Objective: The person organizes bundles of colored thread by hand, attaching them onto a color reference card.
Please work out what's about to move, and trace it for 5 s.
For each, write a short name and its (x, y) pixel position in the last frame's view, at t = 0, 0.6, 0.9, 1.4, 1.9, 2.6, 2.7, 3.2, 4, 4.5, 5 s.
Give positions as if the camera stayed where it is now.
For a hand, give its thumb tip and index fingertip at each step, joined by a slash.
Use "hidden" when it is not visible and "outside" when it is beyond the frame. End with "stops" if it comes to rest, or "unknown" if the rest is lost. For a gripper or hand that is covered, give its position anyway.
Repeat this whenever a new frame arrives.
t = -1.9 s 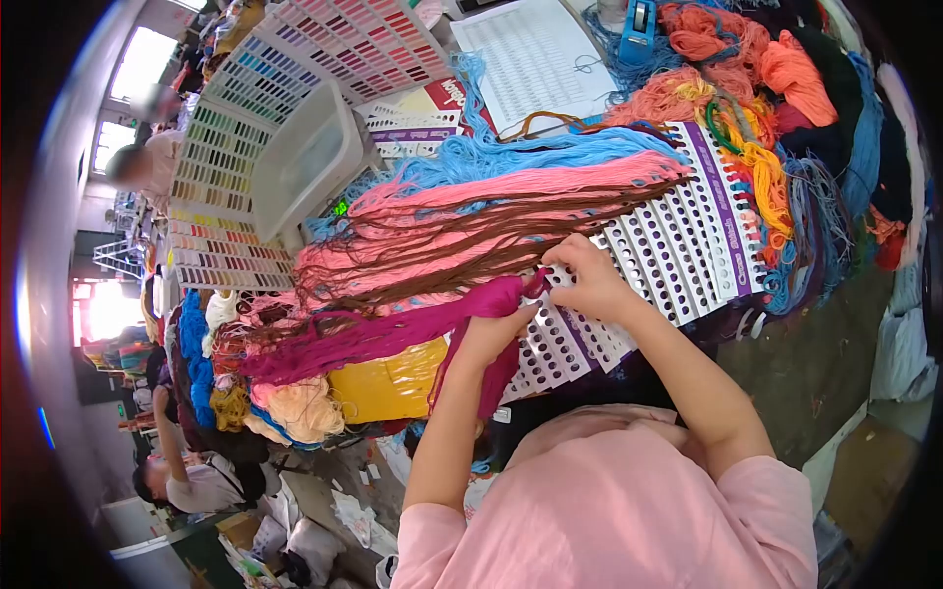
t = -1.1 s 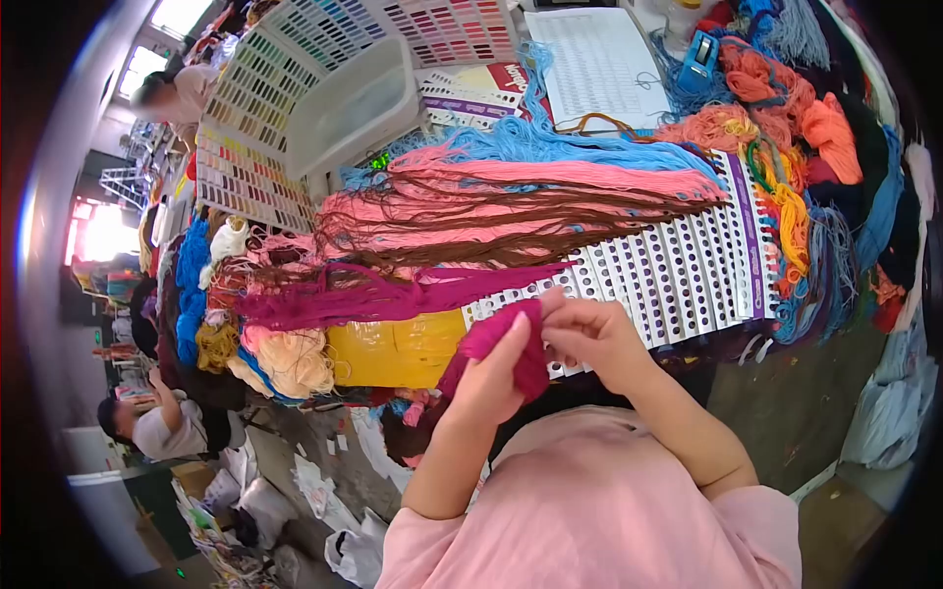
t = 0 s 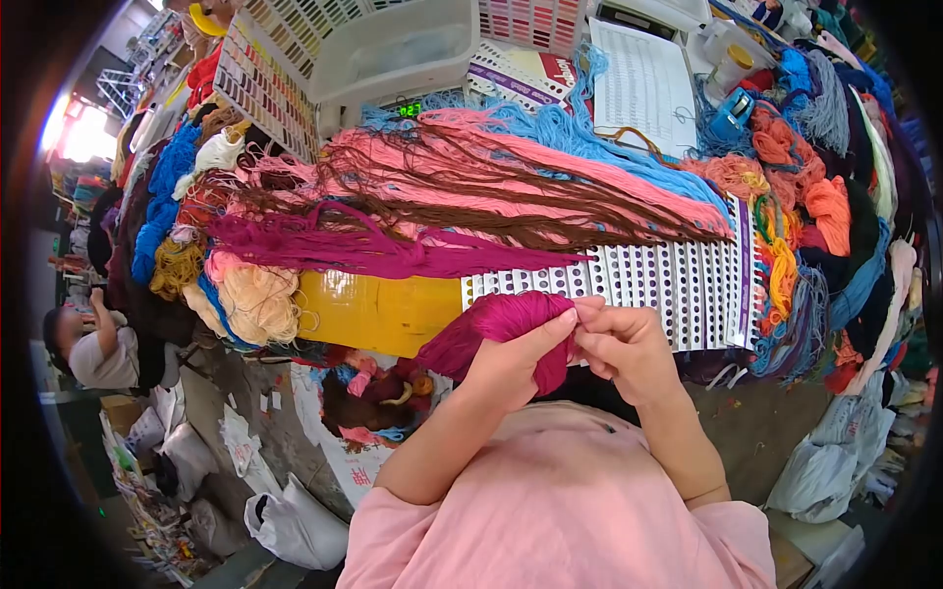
magenta thread bundle: (510, 320) (504, 323) (507, 322) (521, 324) (532, 317) (528, 319) (530, 320) (509, 316) (545, 261) (561, 262) (574, 262)
magenta thread strand: hidden hidden hidden hidden hidden (591, 314) (594, 314) (596, 325) (696, 219) (687, 219) (695, 225)
left hand: (566, 312)/(594, 305) (548, 313)/(579, 316) (543, 313)/(574, 314) (549, 307)/(589, 303) (577, 312)/(598, 306) (565, 310)/(578, 308) (567, 318)/(578, 314) (499, 301)/(501, 306) (607, 262)/(606, 269) (613, 262)/(614, 270) (617, 266)/(619, 263)
right hand: (588, 337)/(580, 338) (573, 337)/(562, 330) (587, 339)/(577, 339) (597, 331)/(586, 330) (605, 324)/(593, 319) (604, 324)/(597, 328) (604, 324)/(597, 328) (630, 337)/(624, 336) (643, 259)/(643, 257) (632, 286)/(632, 260) (637, 268)/(635, 254)

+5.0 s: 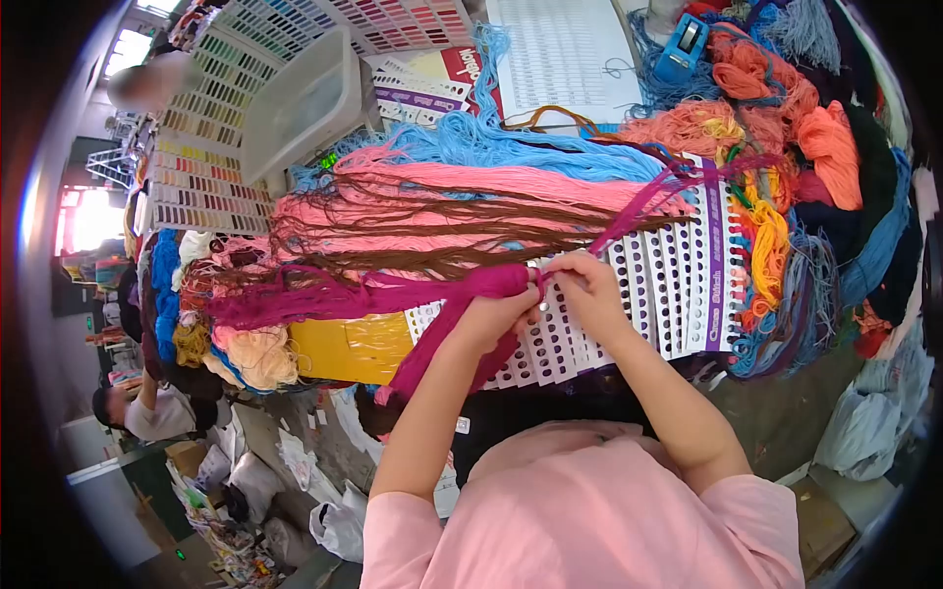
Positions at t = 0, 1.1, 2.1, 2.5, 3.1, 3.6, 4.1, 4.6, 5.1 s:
magenta thread bundle: (479, 293) (425, 398) (405, 405) (407, 402) (414, 396) (413, 396) (417, 398) (384, 397) (463, 290)
magenta thread strand: hidden hidden hidden hidden hidden (470, 385) (476, 390) (573, 359) (676, 233)
left hand: (529, 287)/(536, 280) (433, 383)/(484, 367) (438, 401)/(463, 387) (429, 390)/(461, 381) (435, 385)/(475, 364) (435, 383)/(463, 372) (453, 399)/(471, 370) (300, 388)/(297, 396) (531, 274)/(534, 280)
right hand: (553, 285)/(549, 270) (488, 401)/(478, 404) (469, 415)/(458, 416) (470, 410)/(458, 408) (464, 403)/(458, 402) (468, 400)/(459, 393) (470, 408)/(466, 406) (815, 296)/(812, 285) (574, 267)/(579, 263)

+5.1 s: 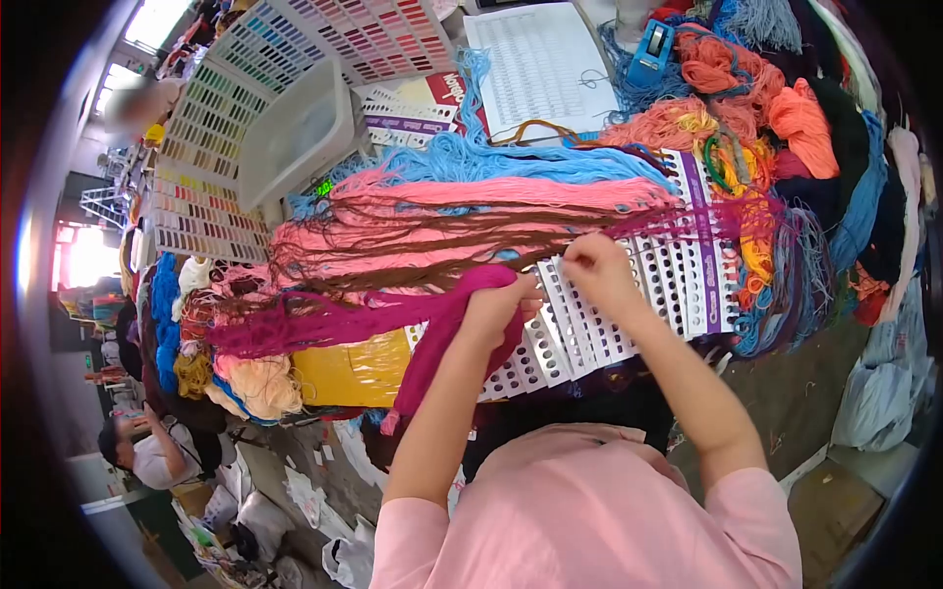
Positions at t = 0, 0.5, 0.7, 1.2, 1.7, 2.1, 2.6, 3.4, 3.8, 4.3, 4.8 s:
magenta thread bundle: (464, 299) (483, 290) (491, 293) (487, 289) (460, 336) (339, 392) (461, 386) (437, 397) stops
magenta thread strand: (663, 221) (664, 219) (668, 220) (672, 234) (546, 274) (412, 304) hidden hidden hidden hidden hidden
left hand: (529, 277)/(532, 283) (548, 280)/(545, 290) (547, 289)/(547, 300) (526, 275)/(533, 276) (466, 282)/(472, 298) (261, 335)/(275, 320) (458, 359)/(517, 348) (472, 381)/(513, 368) (457, 375)/(498, 366) (458, 378)/(506, 364) (483, 392)/(496, 373)
right hand: (570, 265)/(574, 260) (571, 282)/(575, 269) (565, 296)/(567, 267) (566, 292)/(568, 272) (557, 297)/(561, 262) (555, 300)/(560, 269) (535, 377)/(527, 380) (523, 389)/(516, 391) (522, 388)/(509, 388) (515, 400)/(507, 399) (525, 392)/(516, 390)

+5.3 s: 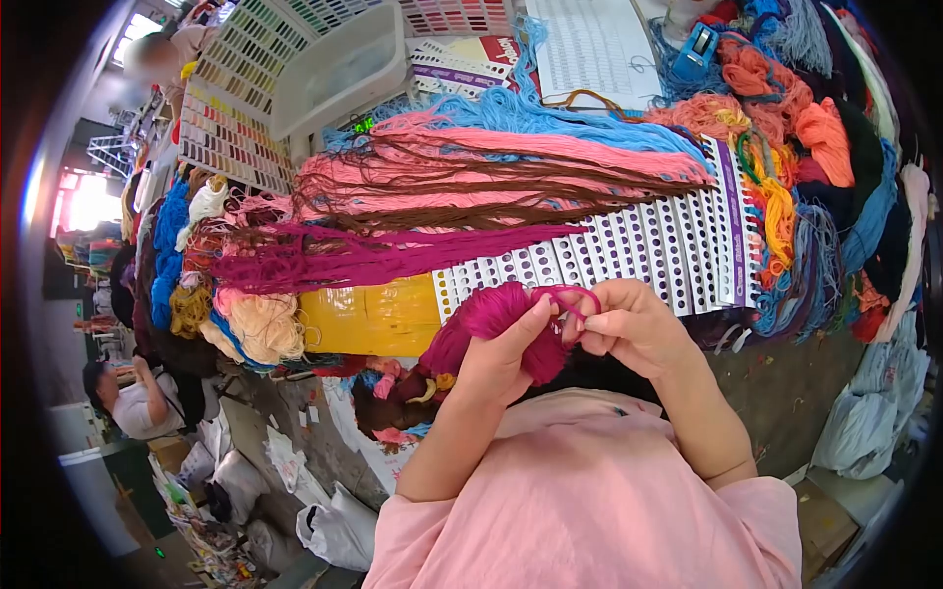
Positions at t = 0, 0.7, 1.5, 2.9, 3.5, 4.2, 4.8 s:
magenta thread bundle: (494, 315) (404, 337) (548, 234) (338, 296) (520, 305) (486, 327) (488, 327)
magenta thread strand: (572, 292) (850, 179) (710, 186) (448, 235) hidden hidden hidden
left hand: (542, 305)/(563, 298) (374, 282)/(382, 267) (611, 236)/(608, 247) (276, 226)/(288, 221) (528, 274)/(578, 272) (544, 320)/(564, 307) (538, 314)/(564, 307)
right hand: (592, 321)/(584, 319) (819, 186)/(812, 184) (640, 227)/(642, 212) (617, 245)/(623, 219) (593, 304)/(581, 310) (584, 327)/(574, 331) (592, 324)/(588, 324)

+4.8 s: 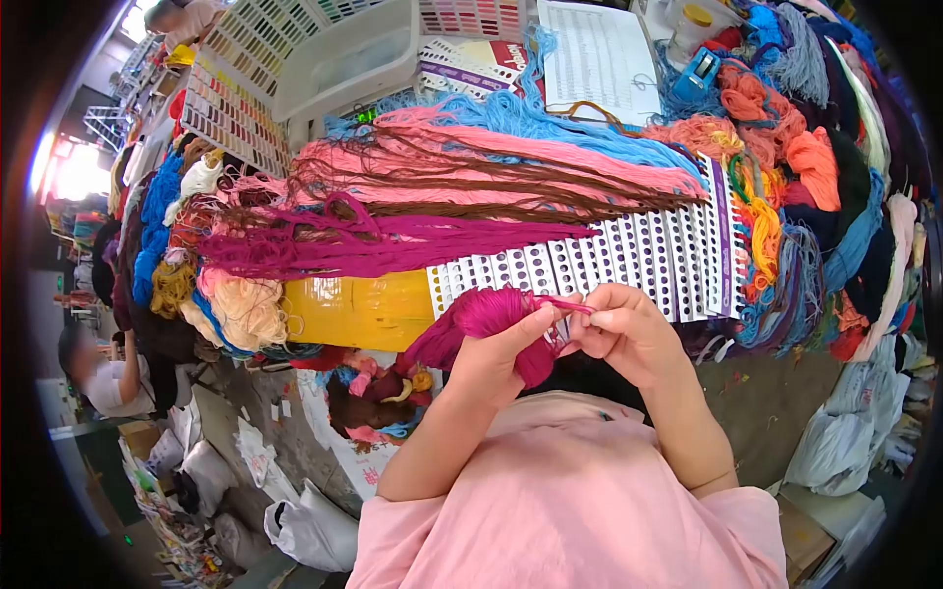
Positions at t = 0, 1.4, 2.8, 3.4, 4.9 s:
magenta thread bundle: (491, 317) (416, 326) (564, 225) (391, 268) (517, 293)
magenta thread strand: (567, 305) (648, 319) (729, 230) (483, 228) hidden
left hand: (541, 306)/(566, 301) (346, 295)/(346, 304) (589, 215)/(597, 212) (329, 185)/(332, 191) (565, 278)/(589, 279)
right hand: (593, 318)/(590, 318) (774, 286)/(770, 277) (641, 242)/(640, 228) (623, 250)/(629, 221) (612, 299)/(597, 300)

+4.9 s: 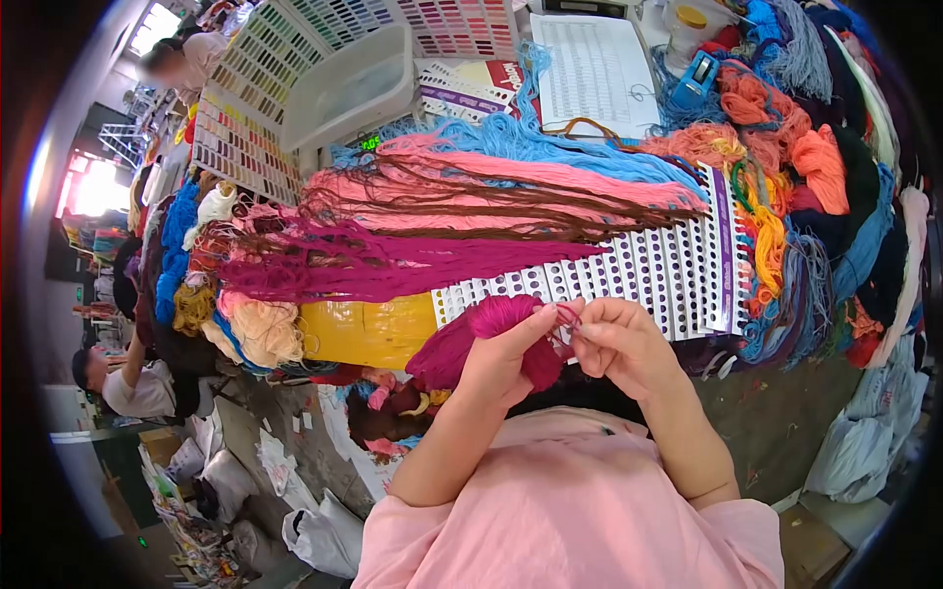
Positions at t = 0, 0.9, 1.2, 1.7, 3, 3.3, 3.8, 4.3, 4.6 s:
magenta thread bundle: (498, 322) (504, 325) (495, 337) (451, 347) (586, 245) (438, 300) (544, 313) (541, 320) (539, 321)
magenta thread strand: (569, 314) (581, 315) (613, 332) (870, 216) (742, 223) (512, 247) hidden hidden hidden
left hand: (544, 307)/(569, 307) (530, 295)/(582, 297) (445, 288)/(445, 310) (408, 264)/(421, 246) (629, 250)/(630, 253) (370, 214)/(370, 234) (548, 274)/(585, 274) (560, 288)/(614, 295) (585, 315)/(609, 310)
right hand: (591, 327)/(576, 328) (575, 331)/(575, 336) (699, 311)/(693, 306) (819, 192)/(814, 188) (645, 255)/(647, 239) (634, 266)/(640, 237) (623, 291)/(624, 287) (599, 330)/(588, 331) (624, 327)/(611, 331)

